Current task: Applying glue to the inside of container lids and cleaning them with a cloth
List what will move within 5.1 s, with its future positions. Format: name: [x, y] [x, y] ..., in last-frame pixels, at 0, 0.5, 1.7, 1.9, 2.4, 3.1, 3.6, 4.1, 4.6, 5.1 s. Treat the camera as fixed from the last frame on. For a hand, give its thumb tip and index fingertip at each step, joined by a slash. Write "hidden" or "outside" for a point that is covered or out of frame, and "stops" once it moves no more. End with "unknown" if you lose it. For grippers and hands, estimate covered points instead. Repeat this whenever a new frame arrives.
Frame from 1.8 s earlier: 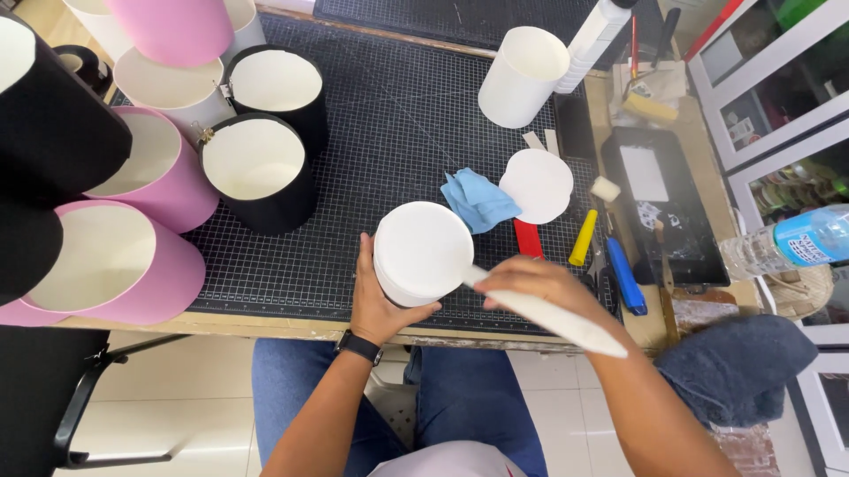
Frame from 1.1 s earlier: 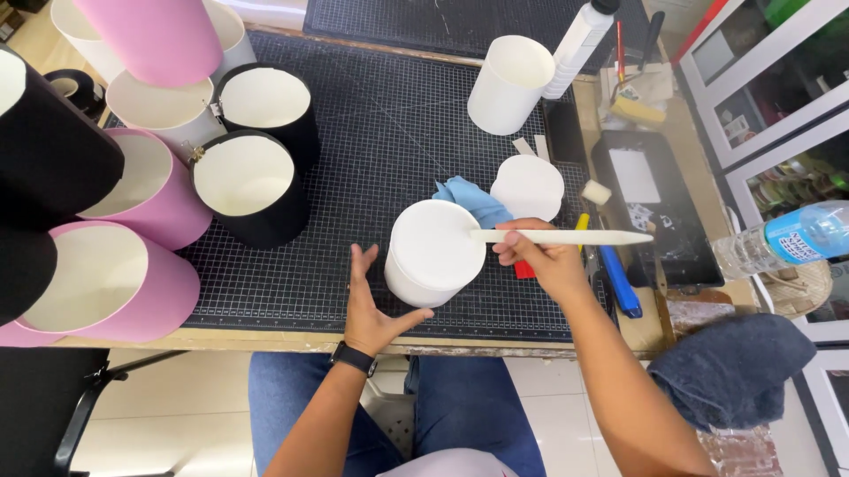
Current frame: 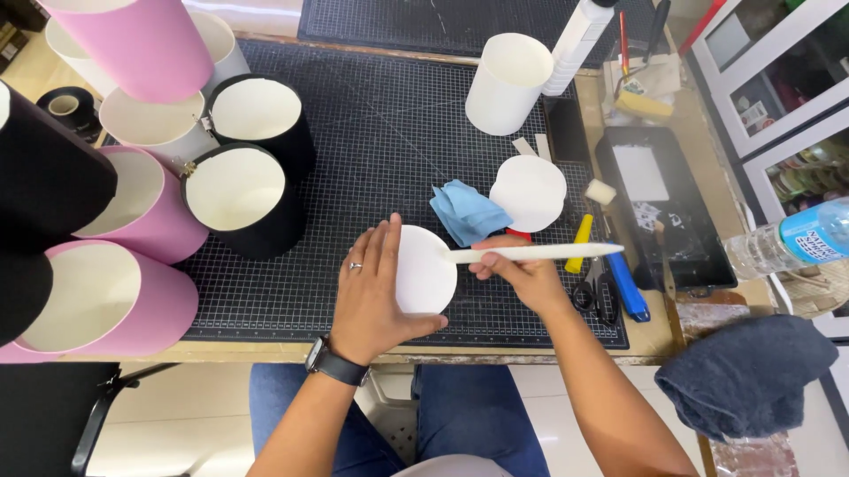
white cylindrical container: [421, 272] [420, 272] [398, 284] [389, 290] [396, 286] [397, 288] [396, 291] [396, 291] [396, 299] [400, 304]
white bone folder: [535, 253] [489, 211] [464, 183] [448, 178] [363, 174] [361, 186] [347, 208] [345, 206] [328, 238] [316, 286]
left hand: [444, 326]/[392, 216] [442, 327]/[392, 217] [436, 352]/[357, 223] [397, 367]/[300, 252] [414, 345]/[318, 253] [413, 346]/[331, 253] [415, 346]/[347, 251] [416, 345]/[349, 253] [417, 344]/[346, 253] [416, 340]/[371, 273]
right hand: [485, 260]/[472, 248] [447, 219]/[437, 209] [416, 204]/[408, 199] [405, 212]/[405, 216] [351, 209]/[375, 219] [342, 230]/[352, 228] [333, 251]/[341, 246] [330, 250]/[345, 245] [321, 277]/[344, 266] [327, 321]/[340, 295]

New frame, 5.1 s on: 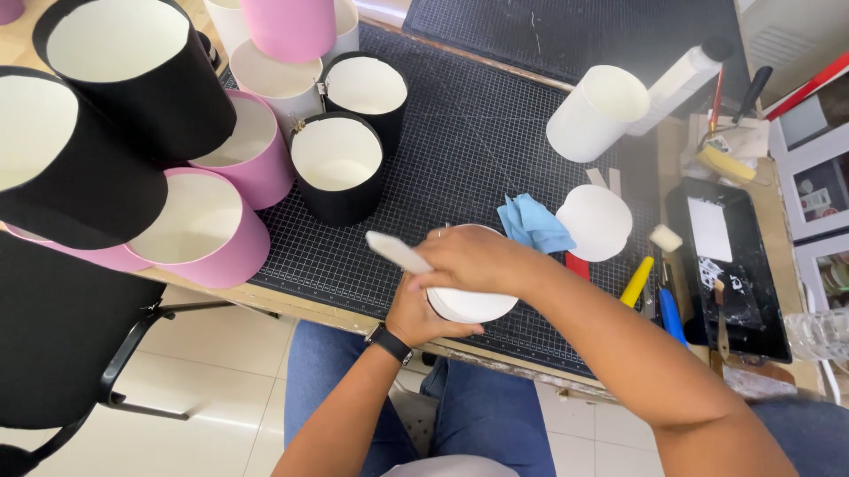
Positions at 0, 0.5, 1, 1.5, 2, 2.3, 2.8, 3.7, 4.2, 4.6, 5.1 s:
white cylindrical container: [472, 294] [472, 297] [472, 261] [472, 254] [470, 257] [468, 275] [472, 275] stops
white bone folder: [405, 257] [398, 270] [410, 311] [417, 316] [442, 348] [531, 314] [598, 338] [624, 292] [614, 258] [598, 245] [596, 209]
left hand: [480, 332]/[449, 259] [481, 334]/[459, 277] [480, 337]/[439, 236] [477, 342]/[433, 236] [474, 332]/[430, 235] [475, 339]/[429, 237] stops
right hand: [410, 292]/[421, 272] [414, 301]/[406, 276] [422, 324]/[421, 307] [428, 316]/[428, 303] [447, 337]/[454, 325] [494, 337]/[491, 339] [522, 322]/[523, 315] [556, 292]/[553, 284] [549, 272]/[548, 246] [549, 261]/[551, 244] [536, 220]/[534, 206]

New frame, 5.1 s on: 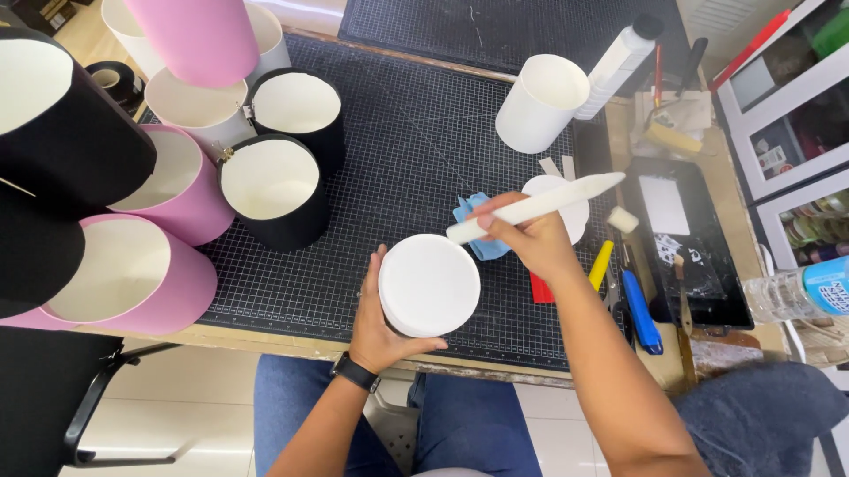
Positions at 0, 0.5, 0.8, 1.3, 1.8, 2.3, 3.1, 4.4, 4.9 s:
white cylindrical container: [428, 286] [434, 286] [436, 286] [435, 284] [435, 284] [438, 281] [449, 282] stops
white bone folder: [536, 207] [511, 249] [525, 243] [516, 287] [533, 272] [527, 278] [533, 253] [517, 252] [509, 269]
left hand: [441, 350]/[369, 254] [442, 344]/[364, 257] [445, 344]/[369, 260] [444, 344]/[374, 259] [444, 342]/[376, 259] [445, 342]/[381, 257] [464, 334]/[406, 228] [474, 340]/[430, 228] [472, 344]/[430, 230]
right hand: [479, 224]/[475, 211] [474, 256]/[468, 252] [484, 253]/[477, 247] [470, 310]/[460, 301] [485, 293]/[478, 284] [478, 301]/[475, 288] [487, 261]/[481, 252] [485, 269]/[479, 263] [473, 292]/[468, 284]

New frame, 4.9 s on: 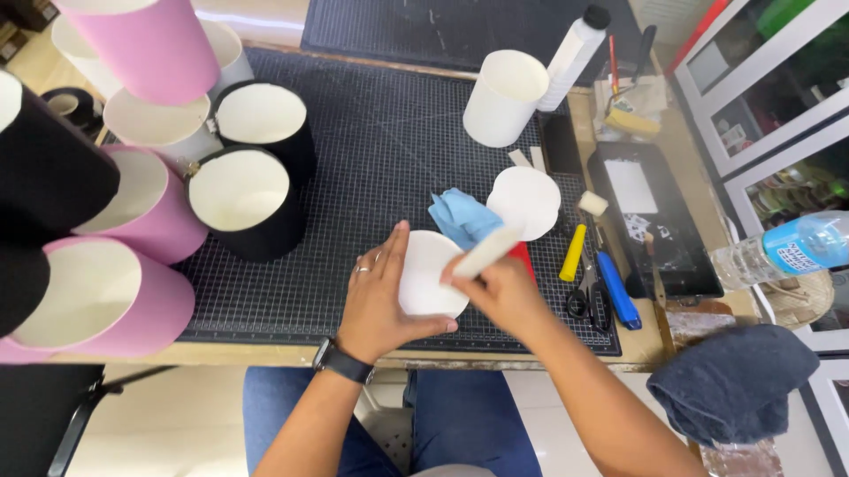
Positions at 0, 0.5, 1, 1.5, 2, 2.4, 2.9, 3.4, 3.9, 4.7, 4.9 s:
white bone folder: [483, 256] [486, 234] [475, 228] [475, 216] [465, 223] [450, 260] [446, 258] [448, 236] [450, 194] [431, 192] [401, 266]
left hand: [454, 332]/[403, 225] [453, 350]/[400, 224] [440, 339]/[363, 234] [440, 341]/[356, 239] [444, 340]/[352, 245] [444, 333]/[356, 246] [440, 336]/[354, 260] [441, 340]/[359, 259] [441, 343]/[362, 260] [442, 343]/[373, 259] [444, 340]/[376, 261]
right hand: [450, 282]/[445, 274] [451, 240]/[449, 232] [442, 263]/[440, 255] [443, 245]/[442, 236] [436, 252]/[434, 243] [424, 283]/[417, 279] [414, 284]/[416, 287] [418, 265]/[418, 260] [418, 230]/[418, 222] [397, 231]/[401, 228] [380, 291]/[396, 289]

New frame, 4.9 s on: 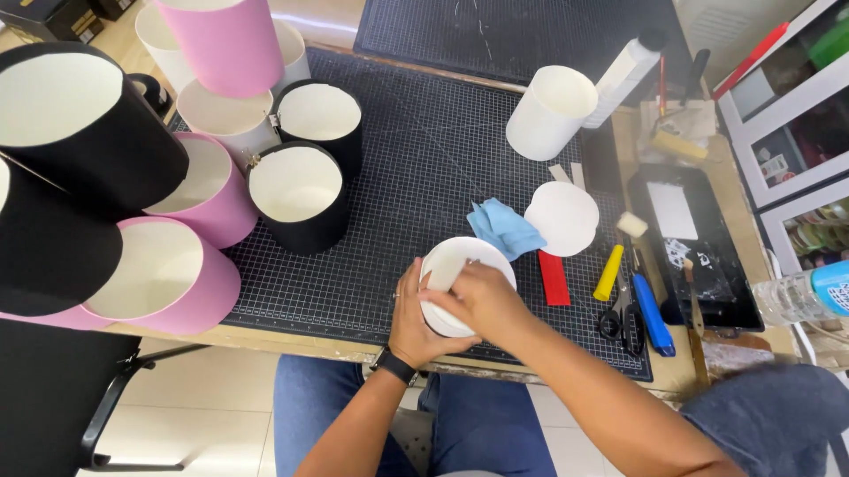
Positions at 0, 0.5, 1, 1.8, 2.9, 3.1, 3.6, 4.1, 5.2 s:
white cylindrical container: [466, 281] [462, 294] [465, 293] [459, 297] [460, 300] [464, 275] [459, 286] [465, 287] [448, 265]
white bone folder: [446, 270] [460, 201] [458, 180] [427, 227] [407, 268] [435, 327] [510, 257] [568, 250] [556, 250]
left hand: [477, 347]/[418, 264] [476, 349]/[416, 264] [477, 350]/[416, 264] [477, 350]/[417, 265] [474, 347]/[423, 270] [473, 348]/[417, 264] [473, 346]/[410, 259] [472, 345]/[408, 259] [424, 310]/[395, 228]
right hand: [423, 293]/[439, 292] [432, 238]/[433, 233] [435, 231]/[441, 222] [413, 260]/[420, 254] [404, 290]/[415, 281] [424, 325]/[427, 322] [472, 301]/[470, 283] [524, 275]/[525, 263] [509, 267]/[509, 261]

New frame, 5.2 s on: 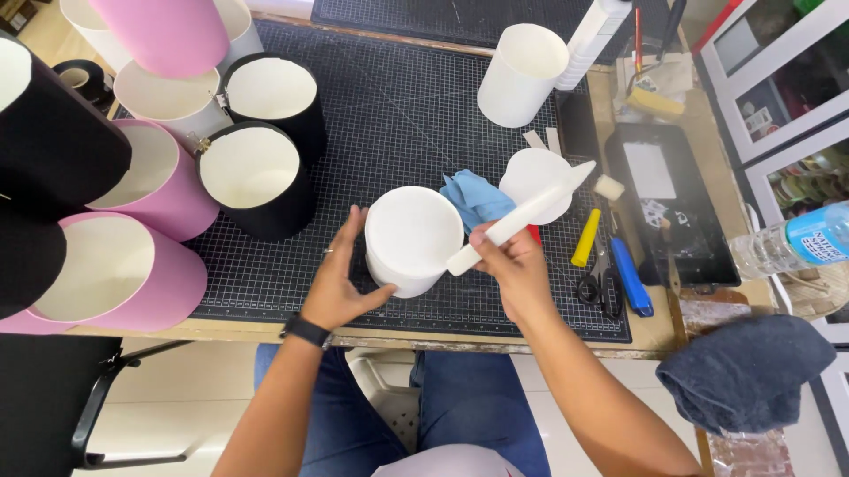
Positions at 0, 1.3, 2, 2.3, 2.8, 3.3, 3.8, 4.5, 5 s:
white cylindrical container: [413, 241] [422, 251] [427, 252] [427, 253] [427, 257] [427, 261] stops
white bone folder: [521, 217] [495, 237] [492, 222] [492, 229] [498, 240] [517, 232] [528, 216] [523, 216] [519, 220]
left hand: [392, 290]/[353, 206] [446, 305]/[406, 190] [447, 306]/[413, 193] [444, 308]/[414, 194] [442, 310]/[416, 195] [439, 318]/[421, 201] stops
right hand: [474, 239]/[474, 233] [453, 271]/[453, 255] [452, 248]/[453, 236] [453, 260]/[450, 247] [459, 271]/[457, 255] [461, 266]/[462, 254] [463, 245]/[462, 236] [464, 251]/[462, 242] [465, 257]/[461, 247]

